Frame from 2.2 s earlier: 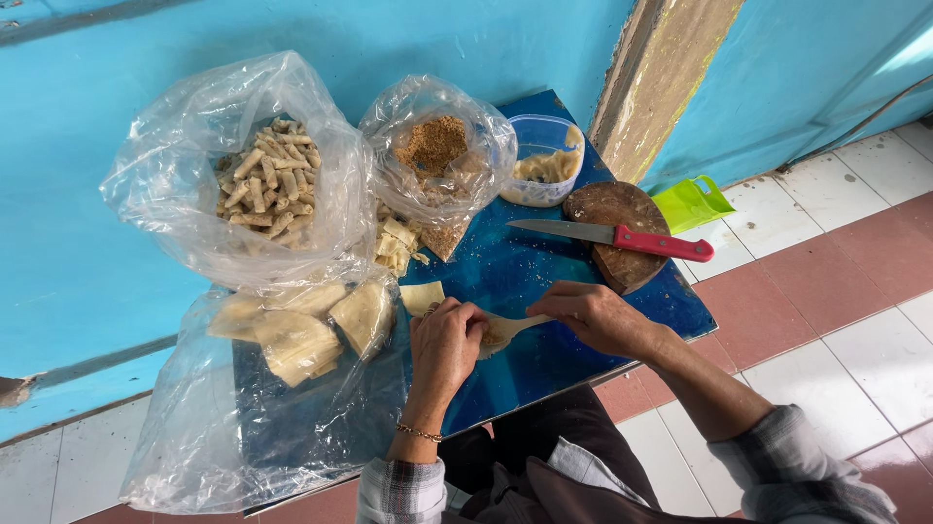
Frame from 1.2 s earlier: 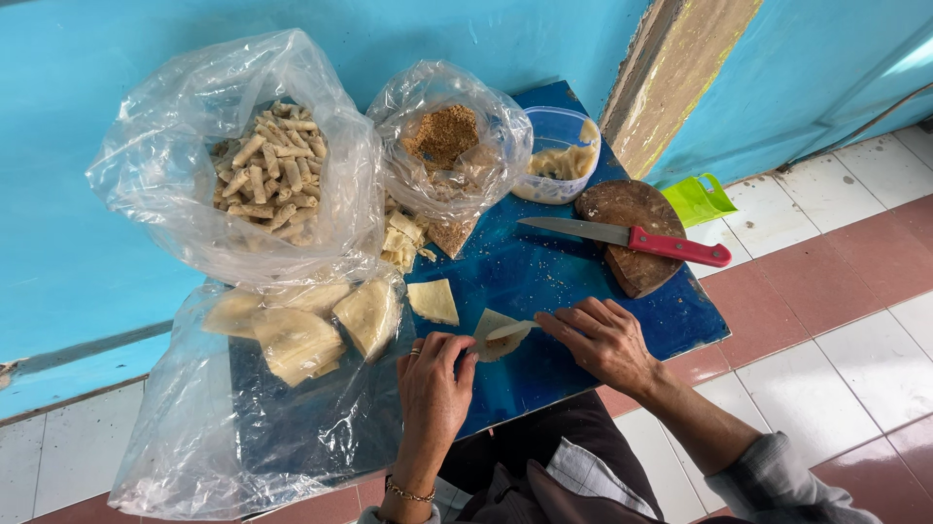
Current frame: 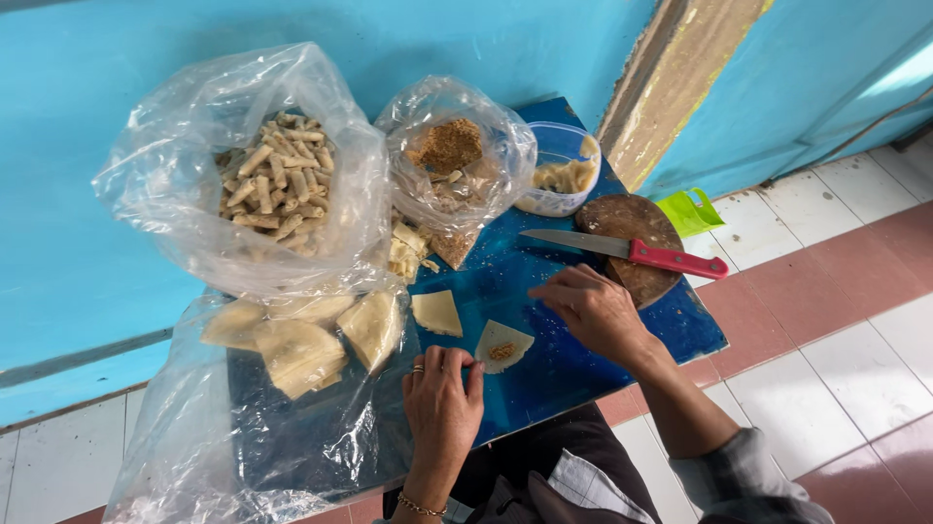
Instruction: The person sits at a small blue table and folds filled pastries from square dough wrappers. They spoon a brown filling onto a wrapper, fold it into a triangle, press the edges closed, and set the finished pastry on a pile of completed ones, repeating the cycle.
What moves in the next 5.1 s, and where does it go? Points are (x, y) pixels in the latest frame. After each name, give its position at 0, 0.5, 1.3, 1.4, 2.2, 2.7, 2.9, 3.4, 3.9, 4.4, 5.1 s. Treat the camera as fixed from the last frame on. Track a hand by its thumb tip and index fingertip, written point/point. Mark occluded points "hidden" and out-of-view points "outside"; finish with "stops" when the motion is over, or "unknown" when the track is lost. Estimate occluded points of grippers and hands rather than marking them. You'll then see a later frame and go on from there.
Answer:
left hand: (482, 364)/(467, 367) (480, 360)/(468, 360) (484, 362)/(473, 362) (484, 362)/(473, 362) (486, 362)/(475, 364) (486, 362)/(475, 364) (483, 360)/(473, 362) (482, 355)/(471, 360) (495, 373)/(487, 356) (495, 372)/(496, 359) (485, 342)/(478, 338)
right hand: (552, 295)/(538, 282) (552, 213)/(554, 197) (564, 220)/(545, 202) (555, 262)/(529, 254) (539, 323)/(496, 333) (549, 312)/(503, 318) (552, 324)/(506, 330) (522, 338)/(530, 329) (522, 350)/(523, 323) (511, 375)/(504, 350) (499, 349)/(496, 339)

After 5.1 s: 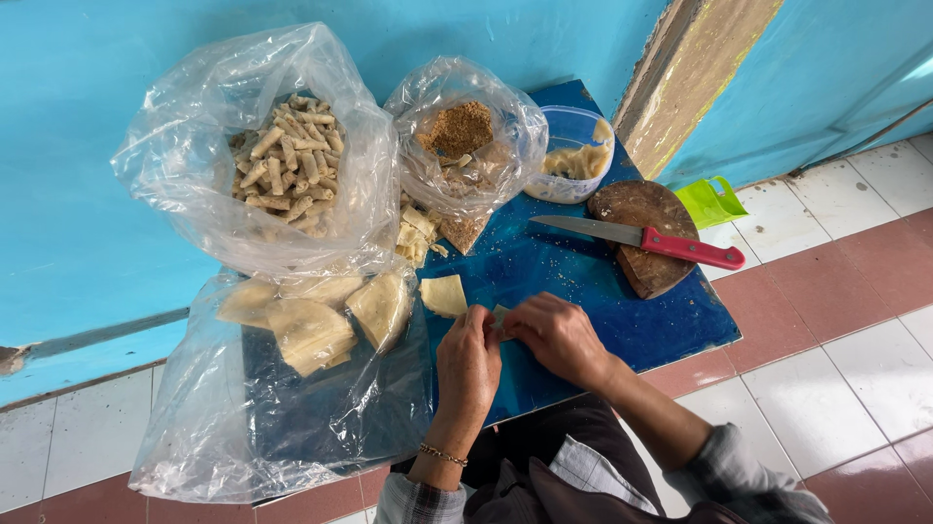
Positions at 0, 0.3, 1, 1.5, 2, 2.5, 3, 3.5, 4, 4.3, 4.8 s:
fan-shaped dough wrapper: (500, 322) (498, 321) (496, 316) (495, 315) (497, 310) (496, 296) hidden hidden hidden hidden hidden
dough wrapper with ragged edge: hidden hidden hidden hidden hidden hidden hidden hidden hidden (496, 284) (507, 339)
pale dough wrapper (thin stack): (443, 295) (443, 295) (443, 295) (443, 295) (443, 295) (443, 295) (443, 295) (450, 283) (471, 286) (459, 294) (462, 300)
left hand: (495, 326)/(489, 323) (498, 351)/(494, 336) (494, 320)/(492, 316) (495, 320)/(489, 320) (497, 321)/(491, 312) (472, 304)/(469, 279) (407, 310)/(403, 295) (423, 294)/(423, 285) (472, 293)/(476, 296) (450, 292)/(455, 295) (451, 299)/(450, 296)
right hand: (509, 334)/(507, 324) (506, 341)/(502, 326) (505, 331)/(507, 322) (508, 328)/(511, 321) (520, 324)/(505, 310) (503, 332)/(504, 288) (381, 143)/(341, 116) (464, 292)/(465, 286) (484, 303)/(487, 288) (511, 275)/(508, 273) (503, 378)/(504, 354)

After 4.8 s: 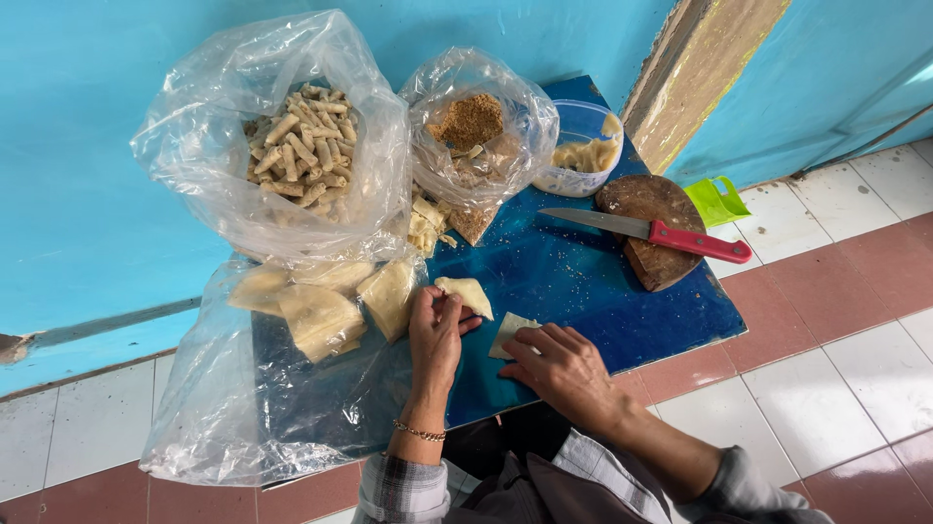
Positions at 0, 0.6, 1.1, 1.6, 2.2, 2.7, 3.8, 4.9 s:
small pale plastic spoon: (468, 153) (468, 153) (468, 153) (468, 153) (468, 153) (468, 153) hidden (535, 245)
left hand: (455, 295)/(454, 292) (472, 305)/(448, 279) (480, 310)/(459, 285) (512, 360)/(509, 350) (509, 366)/(505, 352) (510, 368)/(506, 353) (521, 367)/(517, 353) (497, 348)/(496, 336)
right hand: (506, 374)/(509, 350) (566, 195)/(566, 161) (559, 200)/(570, 166) (550, 331)/(524, 315) (566, 339)/(518, 323) (566, 336)/(520, 328) (496, 138)/(493, 138) (570, 233)/(561, 238)

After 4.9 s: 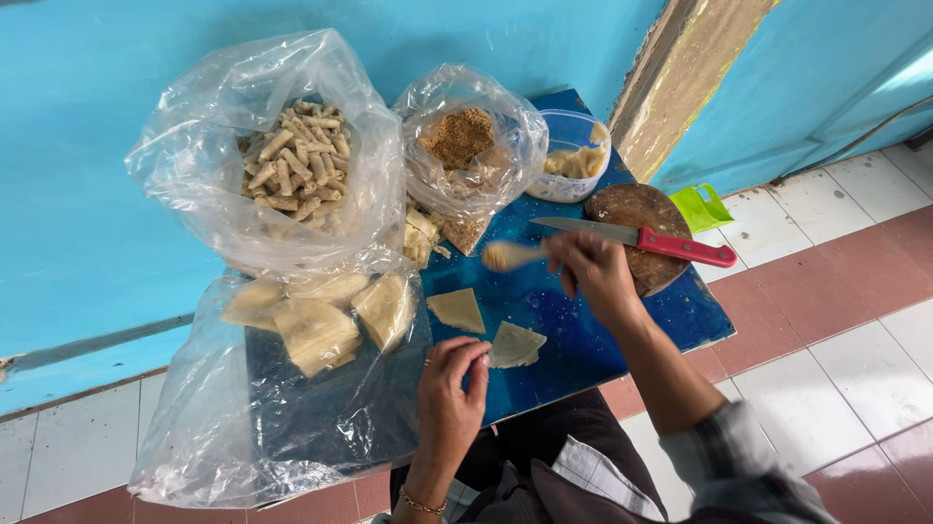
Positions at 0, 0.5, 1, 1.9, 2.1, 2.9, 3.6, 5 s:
small pale plastic spoon: (522, 255) (524, 326) (524, 330) (509, 198) (471, 152) (468, 165) stops
left hand: (487, 358)/(486, 346) (497, 369)/(498, 336) (502, 377)/(503, 351) (489, 372)/(474, 365) (489, 372)/(475, 368) (494, 362)/(486, 365) (503, 372)/(502, 361) (493, 346)/(490, 343)
right hand: (557, 242)/(548, 248) (552, 313)/(543, 308) (553, 316)/(542, 312) (555, 189)/(541, 194) (472, 157)/(469, 150) (535, 353)/(540, 342) (522, 375)/(511, 357) (508, 359)/(507, 347)

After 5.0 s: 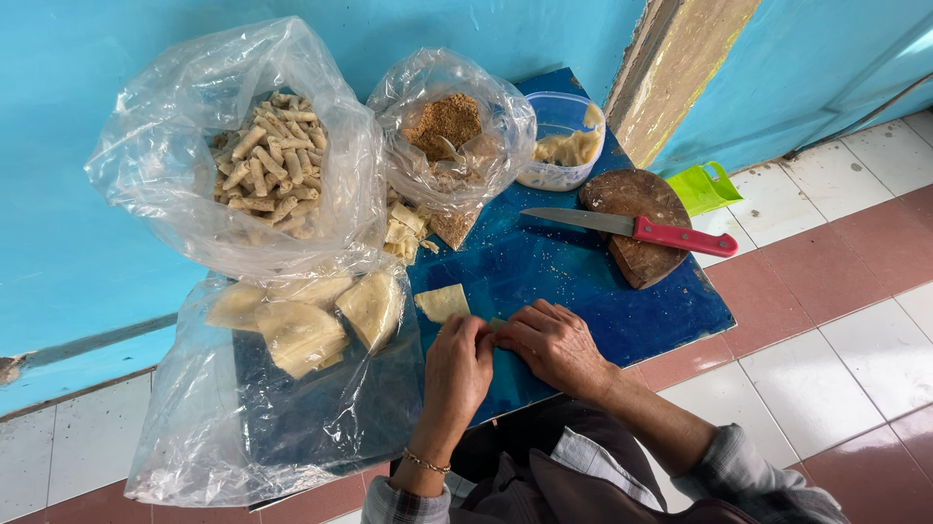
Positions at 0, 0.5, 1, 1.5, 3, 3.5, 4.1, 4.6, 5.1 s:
dough wrapper with ragged edge: (494, 329) (492, 330) (494, 328) (495, 302) hidden hidden hidden hidden hidden
thin dough wrapper: hidden hidden hidden hidden hidden (468, 298) (492, 330) (504, 327) (504, 327)
pale dough wrapper (thin stack): (443, 303) (443, 303) (443, 303) (443, 303) (454, 307) (447, 311) (440, 305) (498, 335) (494, 335)
left hand: (489, 336)/(486, 332) (490, 338)/(490, 334) (494, 336)/(493, 324) (466, 322)/(465, 299) (456, 312)/(448, 306) (445, 317)/(437, 315) (433, 318)/(426, 316) (492, 342)/(486, 336) (502, 354)/(488, 325)
right hand: (504, 348)/(503, 336) (504, 342)/(501, 329) (516, 334)/(504, 322) (496, 333)/(494, 285) (472, 324)/(473, 311) (496, 288)/(488, 281) (508, 355)/(491, 337) (510, 338)/(502, 316) (508, 333)/(510, 320)

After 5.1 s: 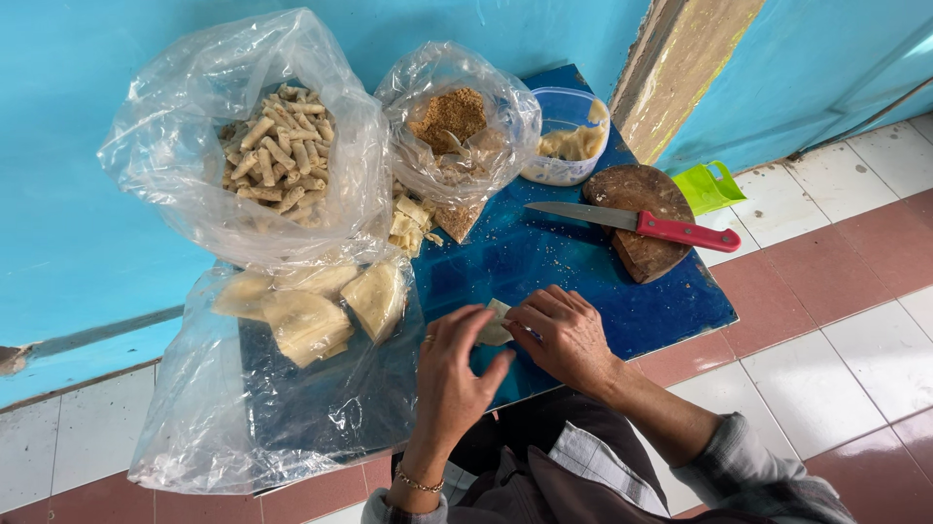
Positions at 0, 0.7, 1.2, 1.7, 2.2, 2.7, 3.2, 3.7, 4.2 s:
left hand: (502, 348)/(488, 319) (494, 358)/(495, 349) (489, 342)/(489, 333) (497, 365)/(497, 354) (509, 366)/(501, 355) (515, 370)/(509, 360) (515, 369)/(507, 361) (518, 367)/(511, 348) (518, 368)/(513, 345)
right hand: (509, 329)/(511, 316) (533, 353)/(514, 333) (530, 335)/(506, 316) (535, 350)/(511, 330) (550, 195)/(555, 147) (553, 190)/(560, 153) (555, 198)/(577, 171) (551, 306)/(525, 292) (546, 332)/(504, 321)

